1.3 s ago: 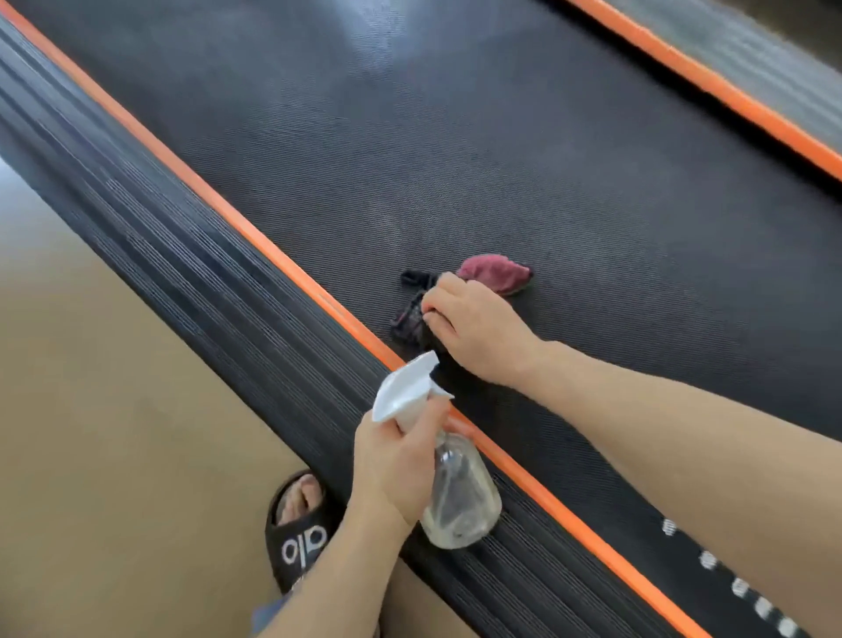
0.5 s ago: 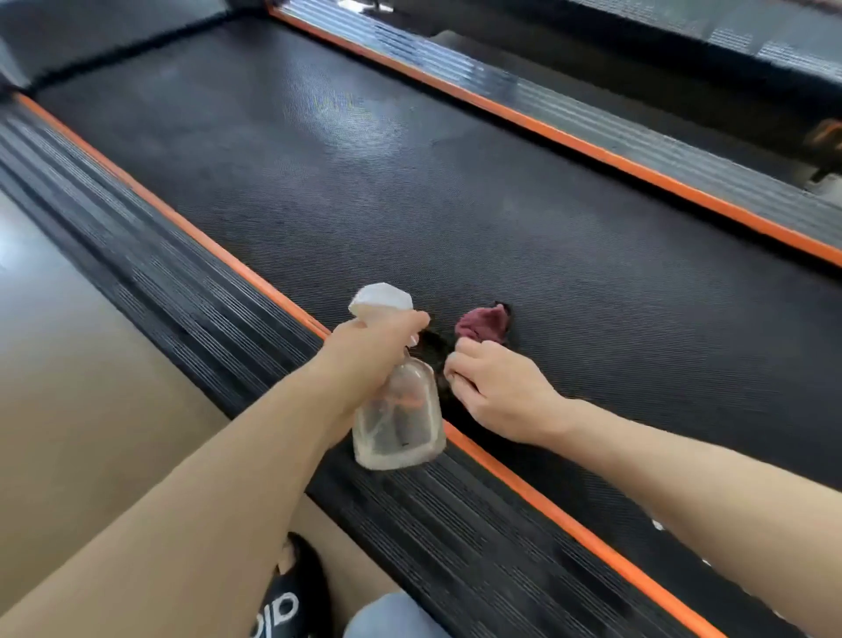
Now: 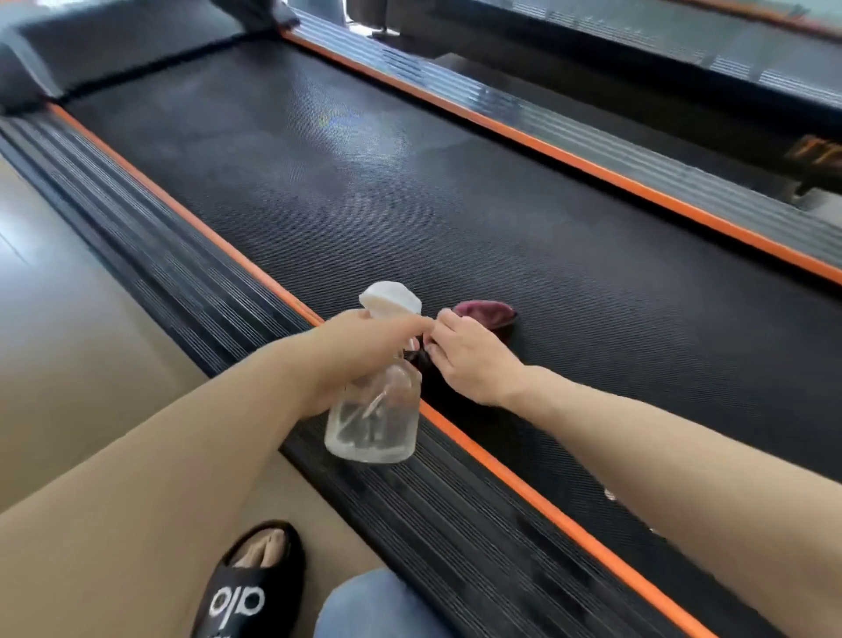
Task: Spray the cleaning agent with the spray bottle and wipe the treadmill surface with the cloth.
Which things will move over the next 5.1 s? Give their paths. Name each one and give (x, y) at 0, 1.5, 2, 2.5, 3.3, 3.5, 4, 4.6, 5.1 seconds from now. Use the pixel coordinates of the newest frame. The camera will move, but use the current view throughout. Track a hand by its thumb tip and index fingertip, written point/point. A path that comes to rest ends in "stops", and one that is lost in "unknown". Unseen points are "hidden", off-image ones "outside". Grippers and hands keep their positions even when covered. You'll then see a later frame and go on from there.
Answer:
clear spray bottle with white trigger head: (378, 379) (473, 343) (425, 322) (424, 334) (421, 337) (418, 338) (419, 335) (422, 336) (414, 334)
black and maroon cloth: (471, 329) (571, 414) (511, 310) (518, 324) (538, 273) (584, 260) (636, 280) (488, 287) (499, 302)
left hand: (438, 326)/(419, 346) (515, 278)/(500, 318) (454, 292)/(438, 287) (452, 332)/(420, 334) (444, 333)/(421, 344) (437, 336)/(416, 343) (442, 330)/(414, 342) (442, 328)/(415, 341) (439, 328)/(422, 328)
right hand: (433, 343)/(436, 349) (545, 460)/(562, 469) (484, 319)/(490, 324) (499, 344)/(511, 347) (524, 296)/(533, 303) (551, 261)/(557, 276) (604, 278)/(614, 293) (469, 298)/(481, 307) (508, 343)/(498, 308)

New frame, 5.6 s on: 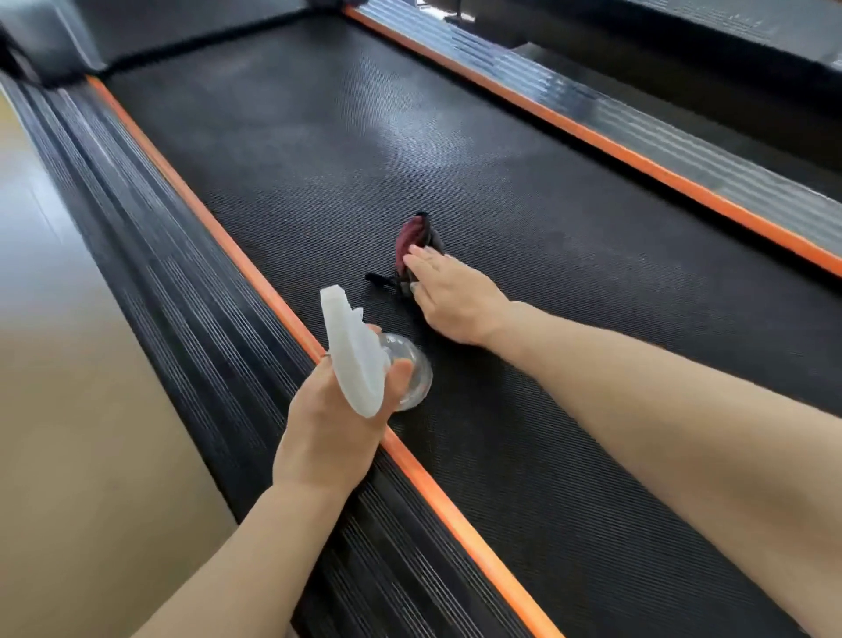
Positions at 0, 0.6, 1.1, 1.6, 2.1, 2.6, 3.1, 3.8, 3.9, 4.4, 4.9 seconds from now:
clear spray bottle with white trigger head: (376, 362) (379, 358) (389, 358) (378, 355) (222, 244) (213, 242) (206, 243) (206, 235) (197, 236) (255, 239) (224, 192)
black and maroon cloth: (413, 255) (448, 321) (494, 462) (480, 447) (346, 243) (369, 347) (325, 277) (295, 253) (322, 292) (350, 313) (355, 233)
left hand: (409, 362)/(372, 330) (405, 352)/(372, 341) (401, 360)/(378, 362) (384, 347)/(373, 342) (236, 228)/(246, 234) (224, 224)/(238, 223) (210, 226)/(239, 227) (225, 189)/(237, 207) (233, 190)/(240, 209) (293, 178)/(292, 217) (243, 153)/(240, 149)
right hand: (418, 286)/(413, 256) (455, 346)/(445, 312) (504, 527)/(479, 464) (479, 500)/(470, 440) (331, 270)/(334, 239) (377, 373)/(360, 341) (324, 303)/(316, 280) (292, 270)/(292, 250) (325, 316)/(318, 293) (344, 343)/(338, 315) (364, 219)/(370, 215)

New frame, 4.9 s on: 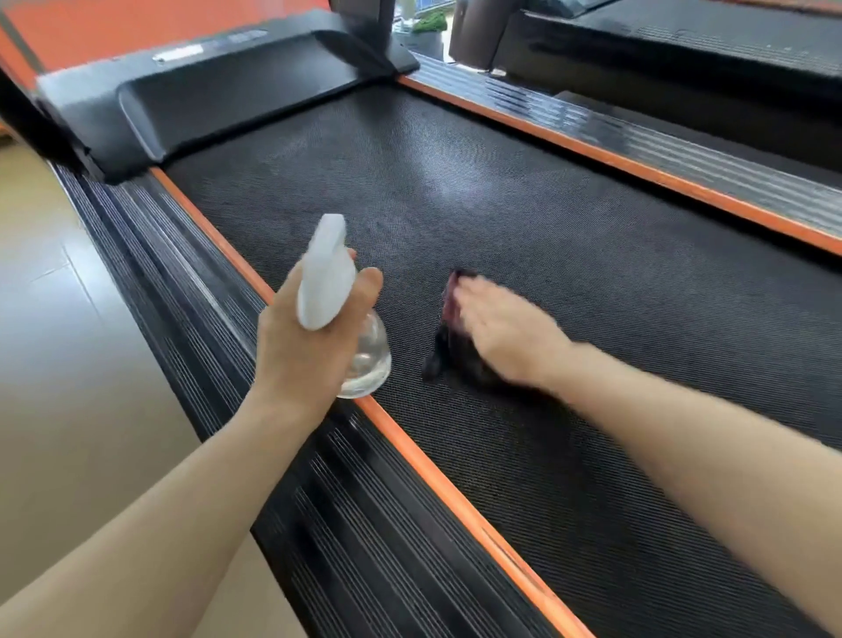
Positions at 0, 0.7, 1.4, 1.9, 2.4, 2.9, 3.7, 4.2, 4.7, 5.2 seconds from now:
clear spray bottle with white trigger head: (345, 316) (323, 316) (321, 313) (237, 274) (206, 267) (293, 257) (125, 223) (127, 220) (113, 211) (158, 215)
black and maroon cloth: (458, 326) (459, 292) (395, 314) (360, 353) (281, 274) (367, 348) (255, 240) (241, 228) (280, 265) (229, 189)
left hand: (370, 270)/(360, 261) (342, 298)/(334, 303) (340, 293)/(328, 278) (256, 235)/(255, 227) (234, 216)/(234, 245) (338, 211)/(324, 240) (145, 193)/(146, 192) (139, 209)/(136, 209) (116, 193)/(141, 192) (179, 205)/(177, 196)
right hand: (474, 313)/(470, 303) (463, 291)/(470, 275) (397, 329)/(395, 299) (384, 387)/(362, 359) (291, 295)/(285, 281) (387, 365)/(366, 350) (256, 245)/(252, 229) (244, 235)/(250, 226) (276, 277)/(285, 260) (220, 204)/(240, 209)

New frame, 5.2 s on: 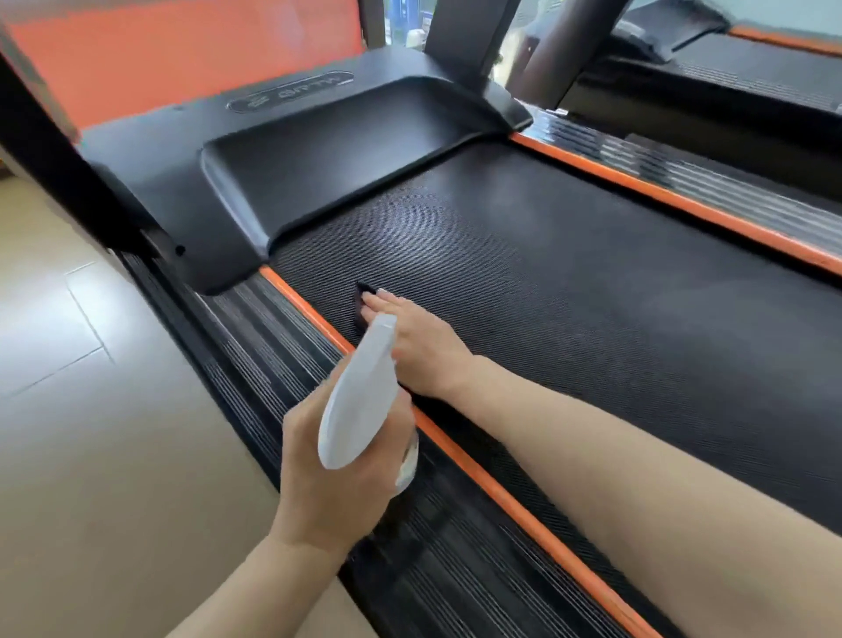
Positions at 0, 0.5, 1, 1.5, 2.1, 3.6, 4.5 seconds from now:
clear spray bottle with white trigger head: (374, 414) (371, 366) (374, 362) (374, 364) (369, 359) (264, 287) (237, 292)
black and maroon cloth: (370, 301) (440, 339) (524, 418) (412, 314) (339, 296) (356, 330) (284, 266)
left hand: (399, 393)/(402, 385) (393, 355)/(398, 341) (397, 351)/(398, 326) (399, 348)/(398, 336) (412, 344)/(403, 334) (287, 237)/(286, 265) (252, 270)/(248, 259)
right hand: (373, 332)/(371, 319) (452, 336)/(447, 328) (541, 436)/(521, 398) (420, 312)/(415, 286) (351, 307)/(336, 277) (370, 338)/(343, 324) (290, 275)/(278, 265)

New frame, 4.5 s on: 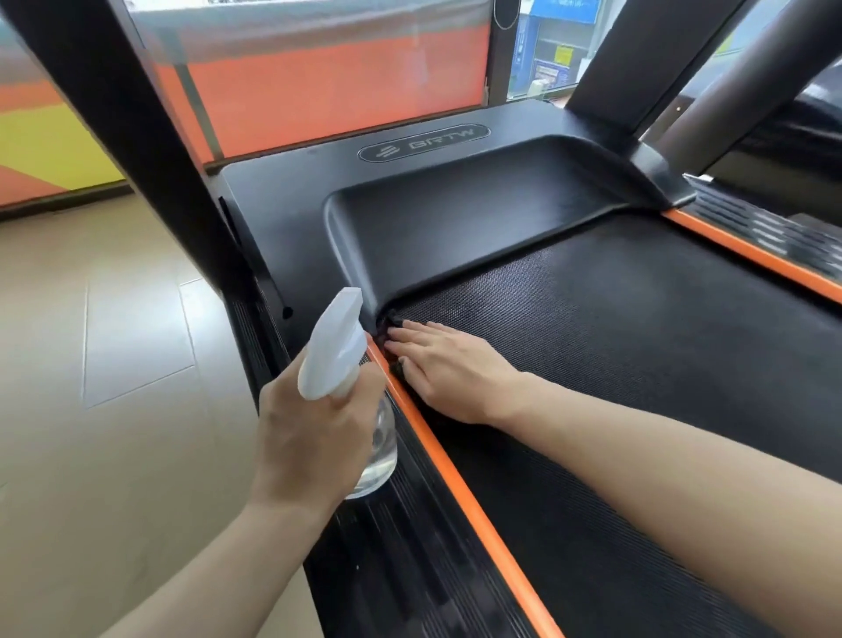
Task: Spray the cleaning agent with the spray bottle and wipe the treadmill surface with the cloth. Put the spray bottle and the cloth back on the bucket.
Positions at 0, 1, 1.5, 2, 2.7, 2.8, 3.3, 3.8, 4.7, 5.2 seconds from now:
clear spray bottle with white trigger head: (350, 397) (348, 403) (355, 402) (23, 596) hidden hidden outside outside outside outside
black and maroon cloth: (393, 342) (456, 425) (440, 370) (221, 420) hidden hidden outside outside outside outside
left hand: (370, 370)/(370, 360) (370, 388)/(371, 358) (367, 381)/(363, 352) (59, 438)/(114, 487) unknown
right hand: (399, 357)/(386, 336) (478, 458)/(453, 422) (442, 387)/(435, 371) (228, 328)/(196, 386) unknown

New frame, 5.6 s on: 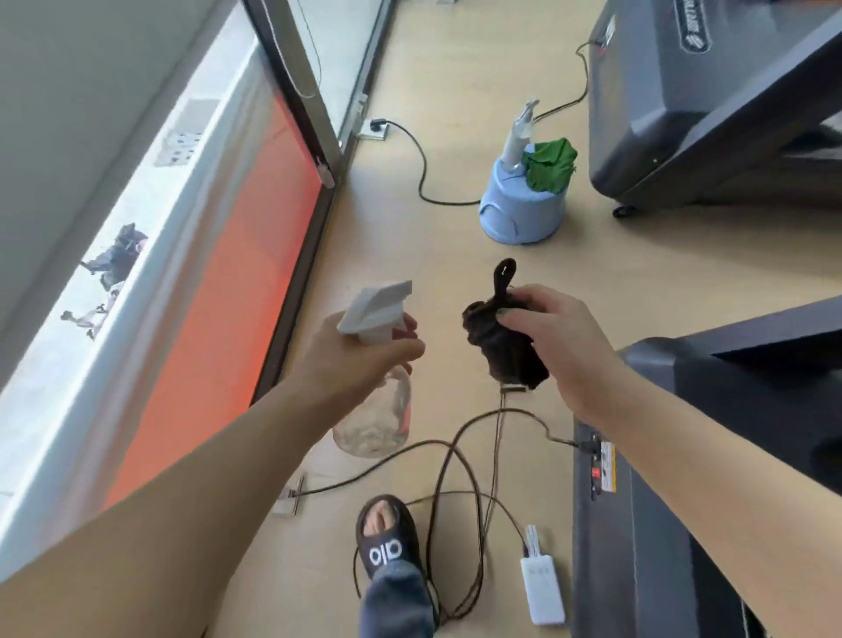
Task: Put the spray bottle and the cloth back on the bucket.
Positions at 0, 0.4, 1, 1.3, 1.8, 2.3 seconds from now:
clear spray bottle with white trigger head: (374, 372) (467, 182) (523, 134) (527, 153) (530, 157) (521, 164)
black and maroon cloth: (505, 339) (516, 187) (553, 140) (556, 161) (549, 178) (543, 181)
left hand: (416, 348)/(412, 334) (494, 172)/(492, 161) (537, 137)/(536, 127) (542, 155)/(539, 146) (546, 156)/(540, 146) (522, 174)/(525, 156)
right hand: (505, 318)/(489, 310) (537, 158)/(527, 154) (565, 132)/(563, 133) (561, 159)/(562, 156) (562, 159)/(559, 154) (555, 162)/(567, 156)

